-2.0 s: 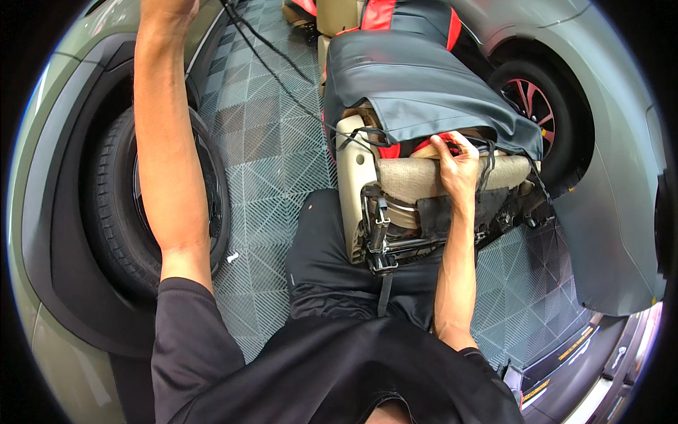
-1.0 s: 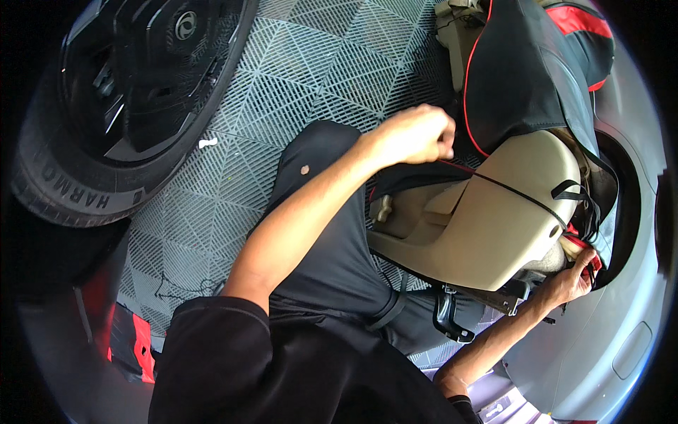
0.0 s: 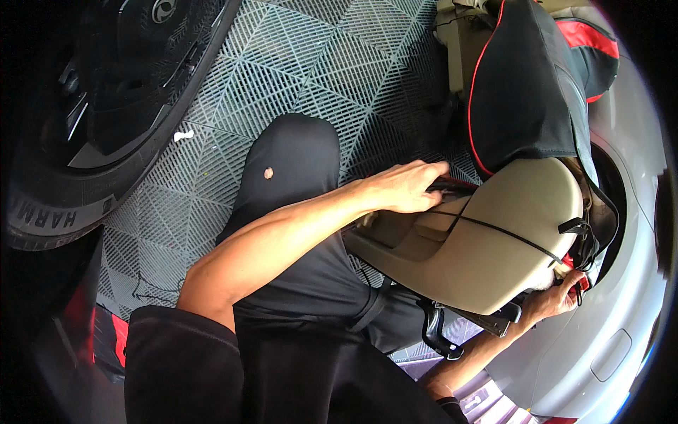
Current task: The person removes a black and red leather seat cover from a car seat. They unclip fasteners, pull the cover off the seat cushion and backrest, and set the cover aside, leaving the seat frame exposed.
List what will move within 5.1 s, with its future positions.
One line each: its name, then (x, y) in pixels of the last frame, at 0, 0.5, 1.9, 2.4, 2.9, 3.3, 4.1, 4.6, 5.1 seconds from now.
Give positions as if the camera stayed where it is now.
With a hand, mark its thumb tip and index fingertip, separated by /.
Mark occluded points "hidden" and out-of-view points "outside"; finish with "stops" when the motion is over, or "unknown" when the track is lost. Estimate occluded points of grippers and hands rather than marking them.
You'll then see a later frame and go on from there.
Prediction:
black cord: (487, 225) (490, 233) (471, 196) (479, 217) (508, 267) (614, 334) (491, 250) (475, 272) (489, 270)
black and red leather seat cover: (530, 101) (525, 117) (537, 109) (538, 110) (543, 136) (562, 175) (537, 103) (534, 104) (540, 109)
left hand: (440, 194)/(439, 183) (450, 188)/(452, 191) (405, 202)/(404, 194) (407, 212)/(413, 200) (438, 331)/(478, 233) (632, 334)/(638, 313) (433, 187)/(453, 173) (465, 175)/(466, 167) (454, 170)/(455, 164)
right hand: (580, 271)/(570, 268) (574, 265)/(567, 263) (569, 246)/(570, 247) (568, 249)/(569, 250) (562, 244)/(565, 248) (563, 245)/(565, 247) (595, 291)/(578, 251) (596, 284)/(584, 247) (591, 287)/(573, 260)

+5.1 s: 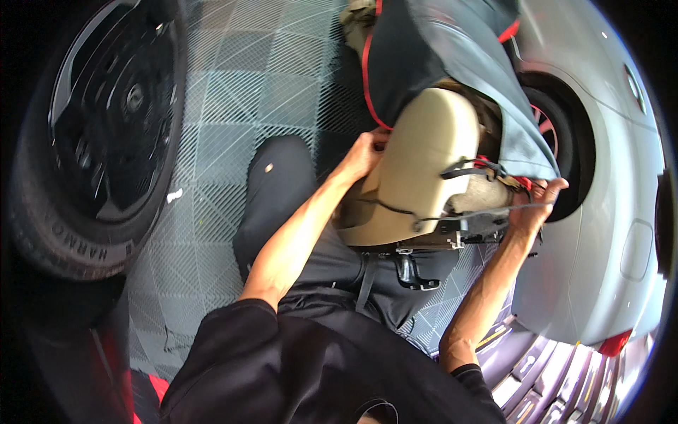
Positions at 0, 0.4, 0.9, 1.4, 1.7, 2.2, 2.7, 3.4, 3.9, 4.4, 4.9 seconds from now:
black cord: (456, 216) (455, 212) (473, 207) (476, 205) (448, 211) (433, 216) (498, 220) (577, 188) (570, 180) (326, 151) (328, 137)
black and red leather seat cover: (456, 66) (466, 84) (469, 99) (466, 100) (463, 100) (459, 83) (470, 82) stops
left hand: (391, 148)/(391, 143) (380, 142)/(384, 144) (369, 135)/(374, 135) (369, 133)/(375, 130) (362, 137)/(370, 133) (355, 134)/(362, 128) (327, 114)/(335, 128) (286, 109)/(292, 115) (257, 88)/(289, 87) (248, 125)/(258, 119) (214, 126)/(221, 106)
right hand: (561, 187)/(531, 173) (539, 179)/(516, 164) (531, 168)/(511, 188) (524, 171)/(510, 161) (516, 173)/(512, 160) (565, 203)/(530, 148) (564, 204)/(552, 180) (635, 232)/(627, 200) (645, 197)/(636, 161) (608, 132)/(590, 103) (404, 157)/(403, 133)

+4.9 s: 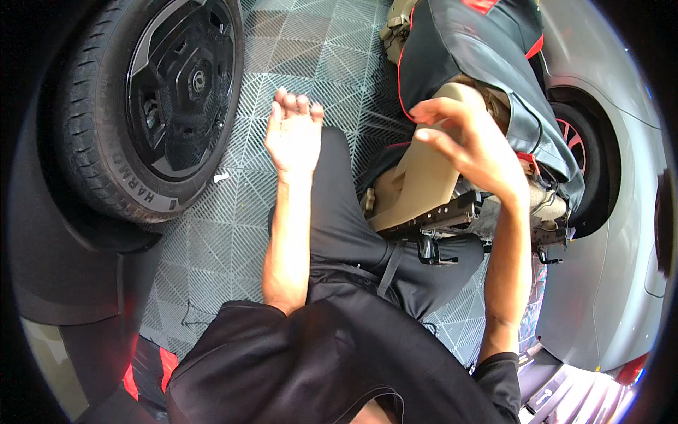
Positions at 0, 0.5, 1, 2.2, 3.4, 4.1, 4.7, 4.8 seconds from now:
black cord: (366, 123) (336, 114) (339, 123) (294, 202) (398, 93) (424, 124) (399, 122) (417, 122)
black and red leather seat cover: (482, 72) (482, 72) (482, 72) (482, 72) (448, 68) (435, 81) (425, 74) (431, 74)
left hand: (271, 104)/(278, 88) (307, 117)/(304, 104) (306, 105)/(299, 123) (343, 179)/(346, 152) (428, 149)/(434, 143) (407, 158)/(393, 159) (402, 172)/(402, 160) (402, 175)/(401, 164)
right hand: (423, 130)/(423, 112) (384, 134)/(396, 141) (378, 135)/(385, 145) (299, 186)/(267, 151) (400, 96)/(404, 97) (406, 83)/(410, 87) (415, 40)/(408, 60) (450, 32)/(437, 51)

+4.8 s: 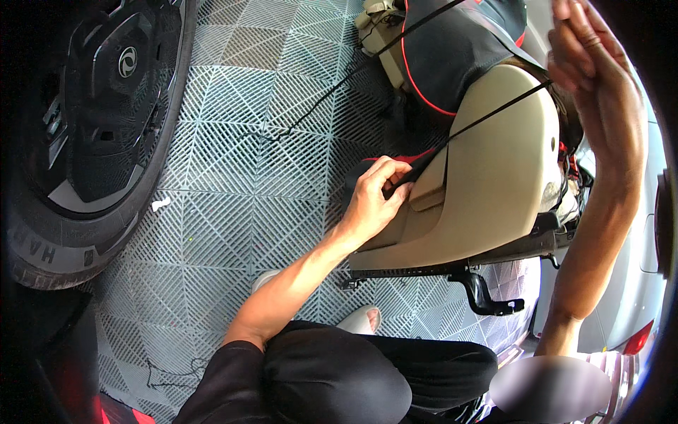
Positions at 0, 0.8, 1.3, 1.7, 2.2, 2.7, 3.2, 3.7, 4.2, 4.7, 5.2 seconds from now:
black cord: (498, 109) (593, 232) (327, 256) (260, 218) (427, 309) (427, 309) hidden hidden hidden hidden hidden
black and red leather seat cover: (456, 53) (531, 121) (623, 261) (623, 261) (625, 246) (616, 224) (595, 156) (595, 158) (586, 143) (584, 132) (584, 140)
left hand: (408, 187)/(407, 173) (388, 195)/(393, 190) (372, 181)/(383, 156) (269, 187)/(264, 186) (422, 173)/(398, 167) (564, 188)/(568, 180) (559, 181)/(552, 158) (569, 182)/(565, 175) (559, 198)/(549, 176) (562, 192)/(558, 183) (562, 194)/(555, 177)

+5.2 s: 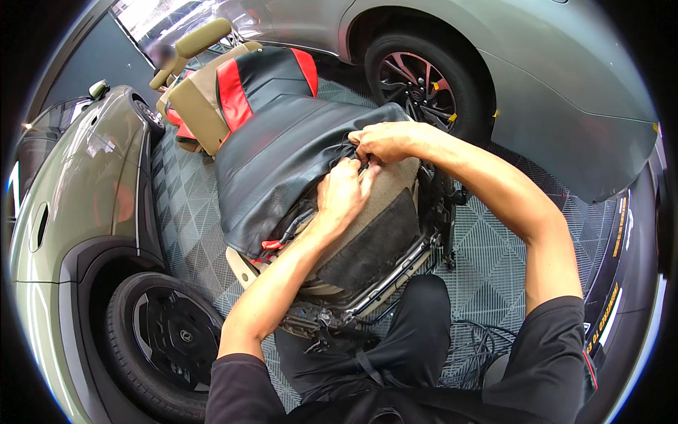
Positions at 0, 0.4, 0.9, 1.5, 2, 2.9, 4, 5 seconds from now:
black and red leather seat cover: (297, 157) (292, 158) (291, 159) (277, 162) (267, 170) (280, 165) (273, 165) (288, 159)
left hand: (375, 168)/(360, 167) (367, 175)/(363, 171) (371, 180)/(367, 174) (369, 183)/(367, 177) (367, 183)/(363, 177) (355, 181)/(352, 176) (345, 179)/(344, 177) (358, 195)/(353, 187)
right hand: (374, 165)/(365, 163) (376, 172)/(369, 166) (381, 169)/(375, 170) (379, 173)/(373, 172) (373, 172)/(370, 171) (363, 164)/(361, 165) (357, 169)/(357, 171) (408, 149)/(403, 124)

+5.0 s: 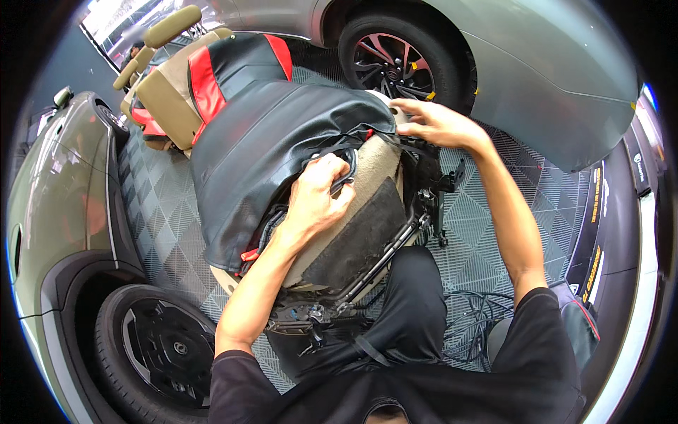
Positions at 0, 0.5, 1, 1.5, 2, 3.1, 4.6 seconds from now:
black and red leather seat cover: (275, 146) (271, 141) (275, 136) (270, 146) (264, 158) (257, 170) (251, 175)
left hand: (348, 179)/(343, 172) (362, 150)/(333, 146) (334, 143)/(334, 159) (356, 143)/(339, 151) (334, 190)/(316, 168) (259, 252)/(251, 250) (253, 256)/(246, 249)
right hand: (396, 129)/(388, 105) (385, 144)/(380, 115) (371, 124)/(367, 117) (373, 123)/(372, 117) (349, 162)/(339, 138) (347, 141)/(343, 138) (275, 234)/(268, 215)

